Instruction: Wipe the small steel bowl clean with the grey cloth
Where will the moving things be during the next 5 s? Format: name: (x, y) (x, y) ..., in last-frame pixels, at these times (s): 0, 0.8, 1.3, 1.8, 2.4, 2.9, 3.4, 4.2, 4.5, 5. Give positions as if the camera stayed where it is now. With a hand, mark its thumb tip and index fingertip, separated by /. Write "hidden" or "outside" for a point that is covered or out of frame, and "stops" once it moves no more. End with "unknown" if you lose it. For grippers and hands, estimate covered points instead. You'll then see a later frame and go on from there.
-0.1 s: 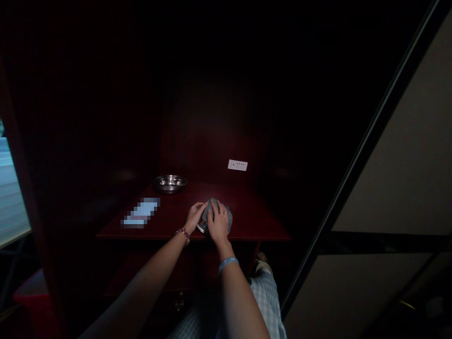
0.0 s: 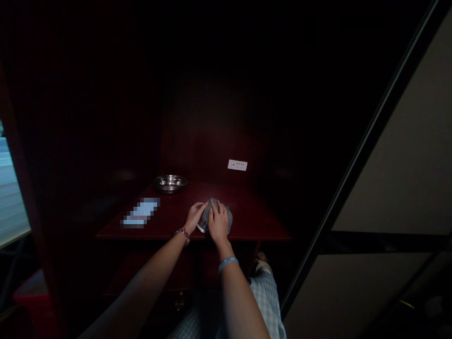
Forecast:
right hand: (212, 210)/(211, 200) (213, 207)/(211, 199) (213, 208)/(211, 198) (214, 206)/(212, 195) (222, 204)/(222, 194) (209, 209)/(208, 198) (224, 206)/(226, 201) (234, 207)/(234, 209) stops

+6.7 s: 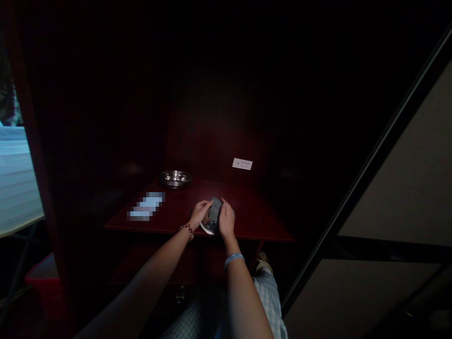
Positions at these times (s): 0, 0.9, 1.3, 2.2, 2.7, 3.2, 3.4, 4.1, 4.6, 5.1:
left hand: (213, 201)/(213, 204) (209, 200)/(211, 205) (207, 200)/(209, 204) (202, 197)/(204, 201) (205, 197)/(206, 205) (208, 197)/(207, 205) (207, 198)/(208, 205) (205, 196)/(207, 203) (205, 197)/(207, 200) (206, 196)/(209, 203)
right hand: (225, 204)/(220, 198) (223, 209)/(223, 201) (221, 208)/(222, 200) (217, 209)/(225, 202) (219, 208)/(227, 203) stops

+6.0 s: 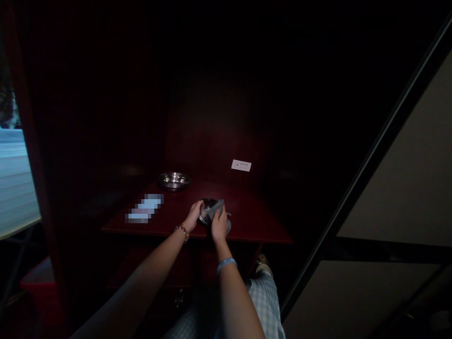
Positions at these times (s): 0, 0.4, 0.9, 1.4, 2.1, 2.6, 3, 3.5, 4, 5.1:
left hand: (204, 198)/(206, 202) (203, 197)/(207, 200) (210, 200)/(212, 201) (204, 196)/(211, 200) (207, 199)/(211, 211) (206, 200)/(206, 208) (207, 200)/(207, 208) (208, 201)/(210, 208) (208, 200)/(211, 207) (204, 198)/(206, 206)
right hand: (218, 210)/(223, 204) (218, 210)/(223, 204) (221, 210)/(227, 205) (219, 210)/(224, 204) (216, 211)/(224, 206) (215, 212)/(223, 206) (214, 212)/(222, 205) (212, 212)/(217, 202) stops

